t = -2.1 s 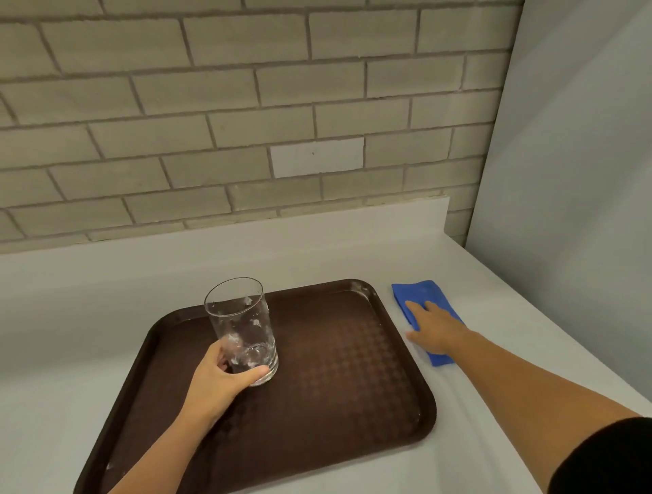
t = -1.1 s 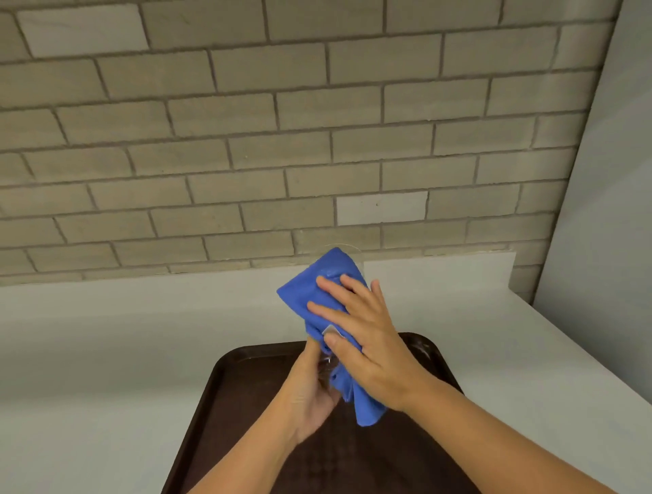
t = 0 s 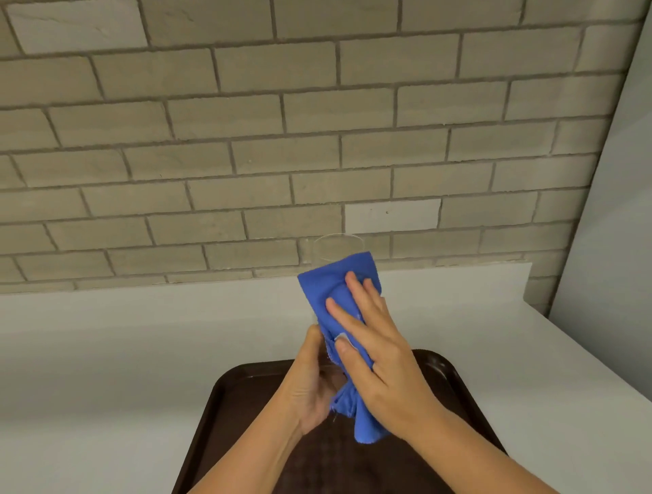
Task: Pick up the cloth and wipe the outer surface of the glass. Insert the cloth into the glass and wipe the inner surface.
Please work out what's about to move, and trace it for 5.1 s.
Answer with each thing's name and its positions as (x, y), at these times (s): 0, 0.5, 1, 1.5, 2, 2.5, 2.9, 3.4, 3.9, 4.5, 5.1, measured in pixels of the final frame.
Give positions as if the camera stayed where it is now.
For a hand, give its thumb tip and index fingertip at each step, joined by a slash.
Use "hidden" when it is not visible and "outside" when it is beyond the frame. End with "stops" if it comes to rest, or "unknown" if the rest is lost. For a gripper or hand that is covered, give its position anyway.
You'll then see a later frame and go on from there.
clear drinking glass: (340, 306) (326, 304) (344, 281) (371, 264) (336, 317) (291, 337) (323, 353) (336, 353) (326, 336) (363, 319) (307, 301)
blue cloth: (346, 331) (341, 369) (363, 371) (373, 347) (385, 415) (338, 406) (364, 340) (352, 322) (369, 353) (376, 388) (357, 353)
left hand: (340, 324)/(368, 316) (330, 323)/(360, 336) (343, 327)/(364, 313) (365, 287)/(340, 269) (377, 367)/(361, 341) (281, 327)/(320, 320) (325, 350)/(360, 361) (345, 371)/(376, 370) (337, 346)/(373, 353) (384, 318)/(333, 297) (341, 325)/(335, 302)
right hand: (331, 339)/(322, 295) (318, 354)/(329, 311) (363, 306)/(339, 313) (397, 282)/(367, 280) (376, 365)/(378, 323) (296, 407)/(310, 316) (337, 291)/(332, 241) (331, 283)/(323, 242) (338, 304)/(343, 265) (386, 325)/(360, 318) (327, 324)/(331, 283)

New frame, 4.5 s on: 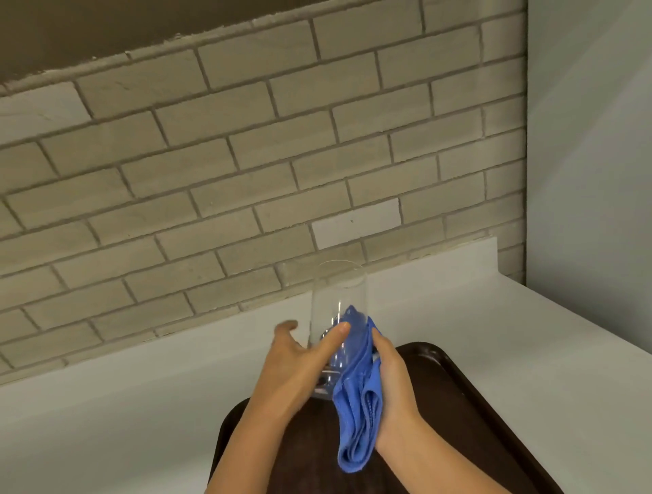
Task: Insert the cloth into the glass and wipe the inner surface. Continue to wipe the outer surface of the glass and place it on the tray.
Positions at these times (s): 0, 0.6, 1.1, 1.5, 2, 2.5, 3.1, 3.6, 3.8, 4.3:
clear drinking glass: (338, 328) (279, 324) (268, 327) (266, 321) (326, 300) (313, 299) (302, 339) (322, 342) (320, 342) (300, 345)
blue cloth: (358, 389) (313, 362) (302, 375) (303, 321) (341, 370) (351, 367) (339, 330) (351, 389) (349, 390) (324, 316)
left hand: (351, 323)/(309, 314) (311, 339)/(308, 318) (295, 347)/(315, 333) (284, 343)/(305, 319) (343, 336)/(327, 296) (354, 313)/(288, 289) (311, 346)/(330, 338) (322, 342)/(323, 339) (326, 341)/(303, 334) (298, 348)/(334, 335)
right hand: (361, 328)/(337, 327) (295, 342)/(289, 304) (278, 352)/(279, 304) (287, 281)/(281, 260) (351, 308)/(312, 317) (351, 306)/(327, 303) (321, 292)/(311, 271) (346, 342)/(345, 310) (338, 350)/(344, 308) (300, 282)/(302, 242)

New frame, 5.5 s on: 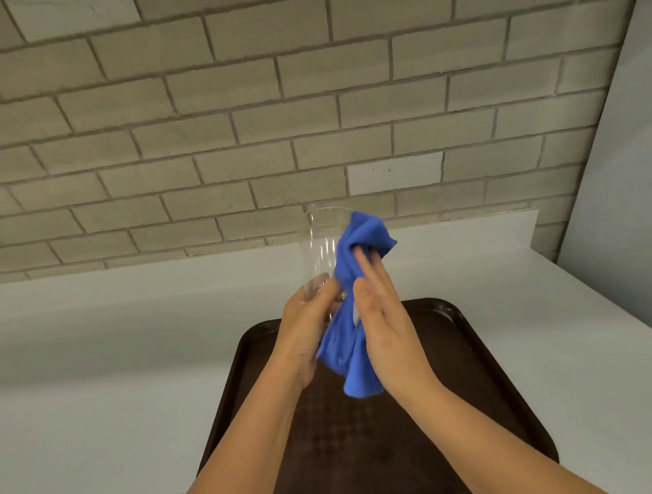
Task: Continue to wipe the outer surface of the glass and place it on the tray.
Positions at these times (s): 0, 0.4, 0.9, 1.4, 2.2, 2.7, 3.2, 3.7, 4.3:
clear drinking glass: (330, 273) (321, 271) (326, 278) (306, 264) (317, 243) (270, 230) (290, 235) (293, 239) (312, 261)
blue cloth: (356, 304) (325, 251) (327, 235) (335, 245) (340, 306) (296, 240) (322, 224) (336, 308) (384, 347)
left hand: (348, 274)/(347, 276) (311, 269)/(344, 269) (317, 265)/(350, 262) (292, 257)/(324, 246) (342, 246)/(300, 237) (271, 214)/(314, 205) (298, 221)/(338, 227) (313, 235)/(315, 250) (326, 257)/(308, 250)
right hand: (352, 276)/(351, 238) (303, 238)/(307, 188) (323, 227)/(306, 198) (330, 220)/(316, 197) (336, 264)/(342, 233) (251, 240)/(276, 160) (299, 195)/(303, 156) (324, 247)/(310, 271) (367, 292)/(359, 314)

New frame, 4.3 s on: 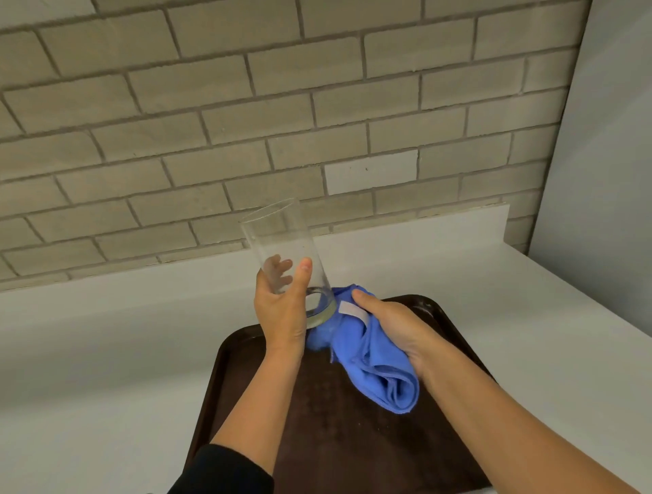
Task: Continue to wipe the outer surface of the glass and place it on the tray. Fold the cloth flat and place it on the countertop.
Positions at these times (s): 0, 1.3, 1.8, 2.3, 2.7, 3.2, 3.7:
clear drinking glass: (290, 264) (338, 339) stops
blue cloth: (367, 348) (419, 296) (398, 284) (478, 291) (559, 326) (517, 353) (505, 357)
left hand: (305, 259)/(286, 253) (369, 294)/(343, 260) (399, 224)/(409, 237) (448, 231)/(467, 236) (514, 280)/(530, 279) (464, 303)/(471, 308) (453, 301)/(444, 297)
right hand: (347, 293)/(341, 316) (418, 243)/(402, 257) (410, 265)/(402, 250) (508, 225)/(508, 223) (578, 270)/(573, 267) (502, 293)/(499, 299) (487, 302)/(491, 303)

